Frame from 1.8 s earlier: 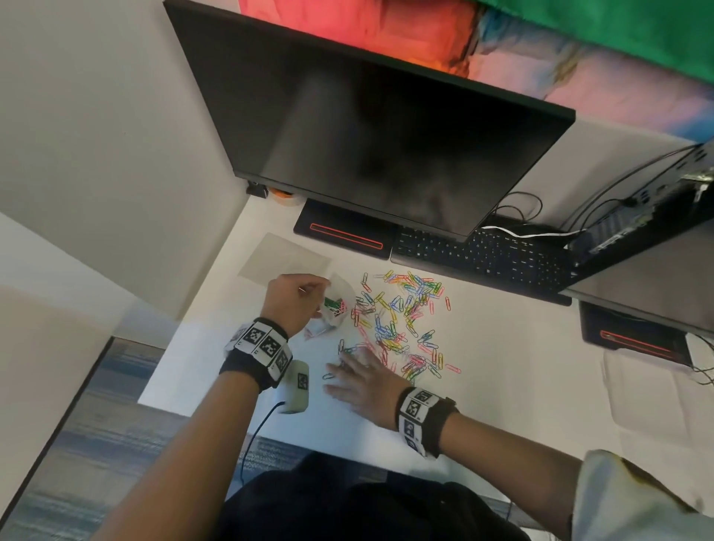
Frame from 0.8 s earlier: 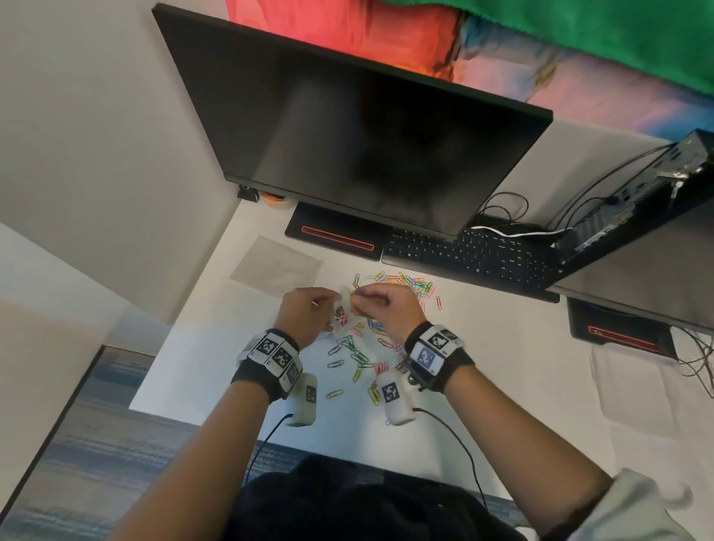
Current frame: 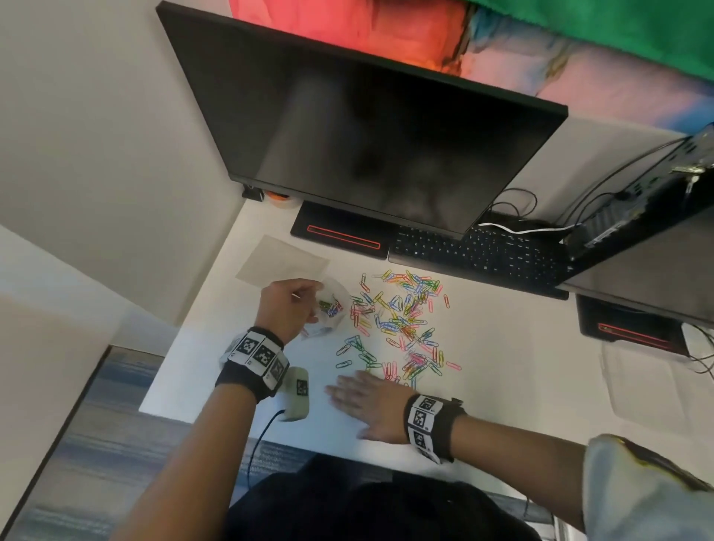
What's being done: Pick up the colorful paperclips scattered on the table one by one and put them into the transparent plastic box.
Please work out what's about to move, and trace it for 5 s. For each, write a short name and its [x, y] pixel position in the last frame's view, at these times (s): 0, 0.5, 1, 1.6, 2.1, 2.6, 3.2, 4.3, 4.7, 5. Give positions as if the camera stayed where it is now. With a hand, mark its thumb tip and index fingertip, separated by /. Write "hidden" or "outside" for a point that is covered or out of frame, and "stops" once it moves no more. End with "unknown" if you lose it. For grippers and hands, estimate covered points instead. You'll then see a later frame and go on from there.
small clear plastic bag: [327, 309] [311, 316] [314, 322] [335, 320] [330, 319] [309, 314] [320, 315] [358, 328] [359, 324] [359, 316]
bunch of colorful paperclips: [397, 323] [407, 314] [406, 307] [410, 293] [410, 293] [407, 300] [404, 326] [408, 320] stops
left hand: [309, 290]/[322, 288] [289, 293]/[303, 293] [303, 297]/[317, 296] [330, 300]/[341, 302] [322, 299]/[335, 298] [287, 292]/[301, 291] [302, 299]/[316, 296] [354, 314]/[369, 317] [354, 308]/[366, 309] [346, 296]/[357, 298]
right hand: [354, 432]/[330, 394] [346, 336]/[337, 305] [378, 327]/[371, 326] [340, 310]/[339, 308] [339, 314]/[333, 325] [352, 307]/[352, 284] [388, 398]/[366, 369] [366, 329]/[353, 329] [368, 324]/[357, 328] [404, 311]/[400, 291]

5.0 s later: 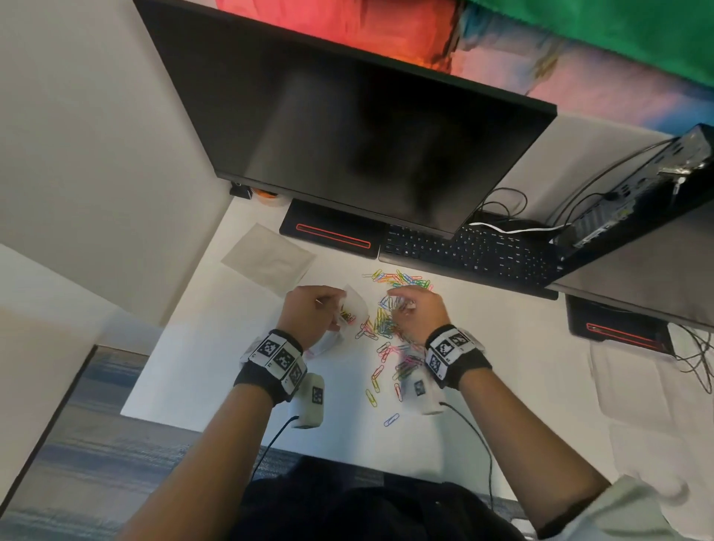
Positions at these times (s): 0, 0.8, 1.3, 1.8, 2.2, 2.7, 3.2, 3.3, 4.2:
small clear plastic bag: [347, 317] [351, 314] [353, 319] [346, 313] [341, 298] [347, 299] [358, 299] [357, 299] [323, 297]
left hand: [334, 296]/[345, 299] [340, 296]/[350, 297] [346, 300]/[355, 302] [337, 291]/[348, 290] [320, 276]/[331, 275] [329, 279]/[338, 278] [346, 280]/[356, 281] [347, 281]/[356, 282] [298, 280]/[309, 275]
right hand: [394, 311]/[390, 291] [404, 303]/[403, 294] [362, 310]/[357, 308] [367, 302]/[350, 304] [412, 286]/[417, 269] [407, 296]/[400, 296] [378, 292]/[372, 281] [369, 296]/[363, 285] [369, 285]/[374, 267]

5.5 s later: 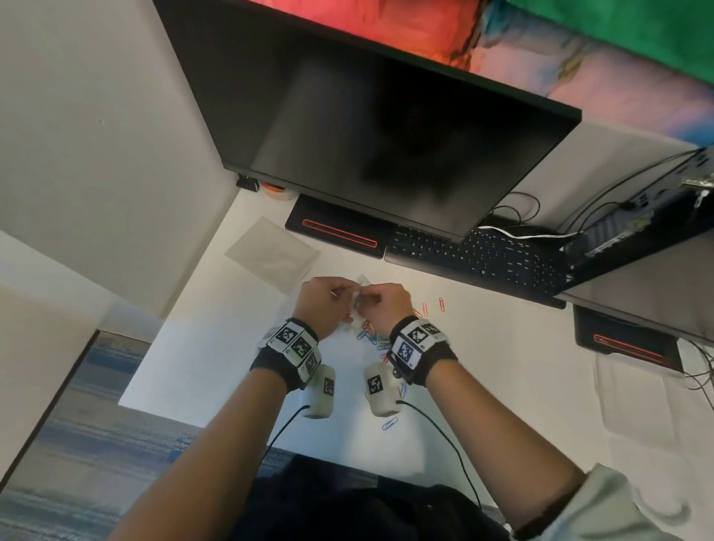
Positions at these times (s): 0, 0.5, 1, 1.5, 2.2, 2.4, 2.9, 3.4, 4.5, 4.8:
small clear plastic bag: [357, 306] [354, 302] [357, 304] [357, 305] [355, 312] [354, 314] [356, 310] [335, 310] [353, 318] [351, 318]
left hand: [349, 289]/[359, 291] [340, 285]/[347, 286] [342, 286]/[350, 286] [344, 288]/[352, 290] [347, 296]/[359, 297] [343, 297]/[354, 297] [338, 293]/[349, 293] [314, 292]/[326, 291] [344, 303]/[355, 304] [345, 303]/[354, 304]
right hand: [366, 298]/[355, 293] [426, 284]/[420, 272] [402, 346]/[392, 324] [404, 313]/[404, 301] [356, 309]/[354, 303] [362, 309]/[356, 304] [385, 298]/[375, 291] [363, 334]/[369, 307] [362, 312]/[350, 308] [360, 318]/[349, 318]

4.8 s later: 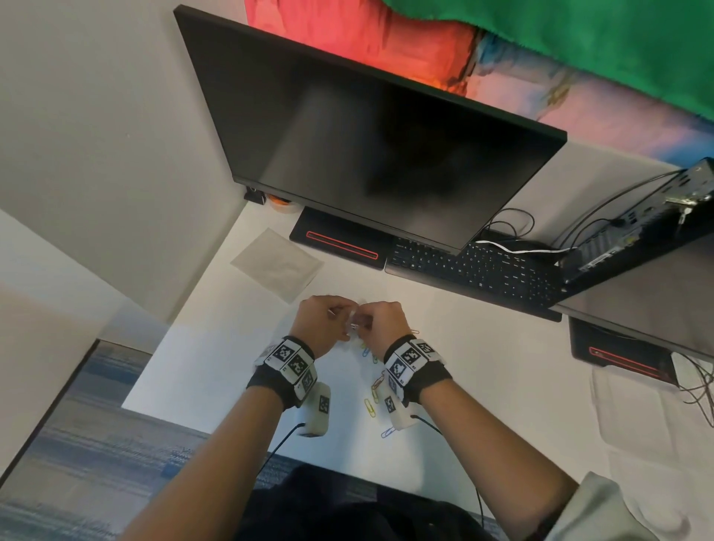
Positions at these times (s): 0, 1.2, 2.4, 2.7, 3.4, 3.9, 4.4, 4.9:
small clear plastic bag: [353, 325] [359, 325] [352, 325] [349, 324] [344, 318] [328, 323] [348, 324] [348, 326]
bunch of colorful paperclips: [369, 356] [387, 354] [371, 352] [371, 352] [371, 352] [372, 354] [378, 360] [378, 360]
left hand: [347, 310]/[355, 311] [343, 309]/[355, 308] [347, 312]/[359, 315] [343, 312]/[352, 311] [327, 302]/[336, 300] [313, 303]/[323, 301] [334, 311]/[343, 309] [342, 312]/[352, 312]
right hand: [361, 325]/[350, 325] [409, 349]/[405, 344] [359, 325]/[352, 327] [357, 320]/[356, 318] [407, 317]/[401, 308] [375, 344]/[376, 328] [395, 344]/[395, 337] [355, 323]/[350, 322]

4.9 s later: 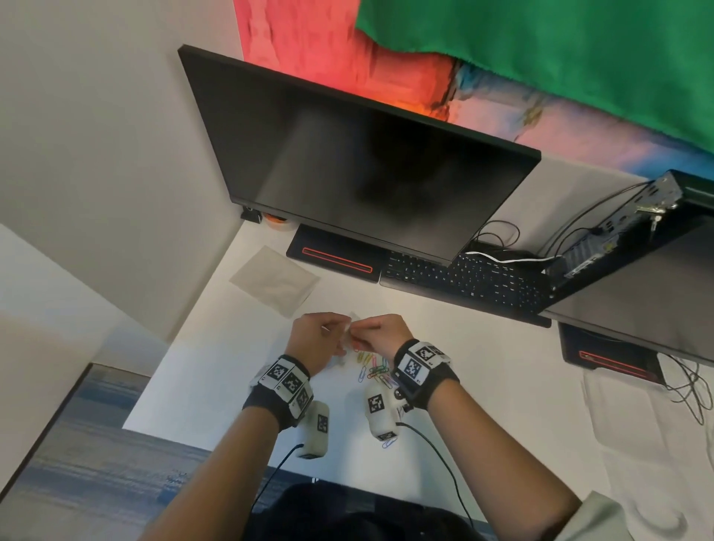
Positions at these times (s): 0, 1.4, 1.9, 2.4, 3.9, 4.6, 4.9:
small clear plastic bag: [347, 338] [333, 333] [338, 335] [347, 340] [343, 329] [351, 336] [350, 338]
bunch of colorful paperclips: [376, 369] hidden [377, 391] [383, 373] [396, 383] stops
left hand: [340, 324]/[350, 324] [313, 318]/[324, 316] [321, 322]/[331, 320] [332, 328]/[343, 328] [327, 314]/[337, 313] [339, 326]/[349, 325] [340, 327]/[351, 327]
right hand: [353, 335]/[348, 334] [353, 361]/[357, 336] [393, 395]/[372, 373] [383, 345]/[385, 336] [405, 428]/[381, 406] [386, 328]/[386, 321] [355, 328]/[352, 326]

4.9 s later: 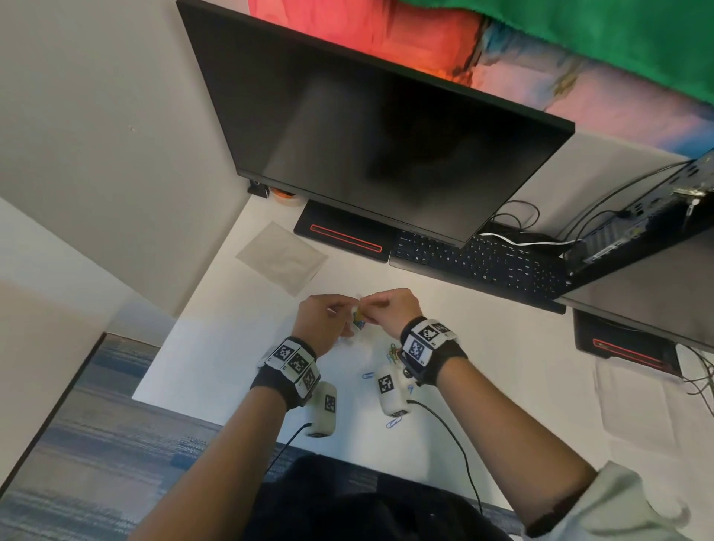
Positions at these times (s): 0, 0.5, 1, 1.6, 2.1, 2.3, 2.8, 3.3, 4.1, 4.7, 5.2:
small clear plastic bag: [357, 319] [353, 321] [356, 315] [366, 321] [380, 333] [384, 339] [385, 344] [383, 335] [372, 338] [375, 340] [384, 341]
bunch of colorful paperclips: [396, 359] [396, 359] [396, 359] [417, 379] [424, 378] [435, 380] [434, 384] [434, 384] [412, 377] [414, 395] [429, 357]
left hand: [347, 308]/[358, 307] [346, 307]/[355, 305] [340, 302]/[350, 300] [352, 309]/[360, 307] [364, 321]/[378, 321] [373, 329]/[388, 330] [380, 334]/[391, 335] [366, 321]/[379, 319] [351, 326]/[362, 322] [355, 328]/[364, 326] [370, 329]/[379, 326]
right hand: [362, 309]/[359, 307] [355, 318]/[349, 319] [380, 436]/[363, 394] [406, 406]/[396, 372] [424, 379]/[416, 381] [429, 365]/[425, 359] [394, 347]/[390, 338] [432, 363]/[436, 339] [420, 382]/[405, 348] [435, 430]/[418, 402] [422, 356]/[420, 348]

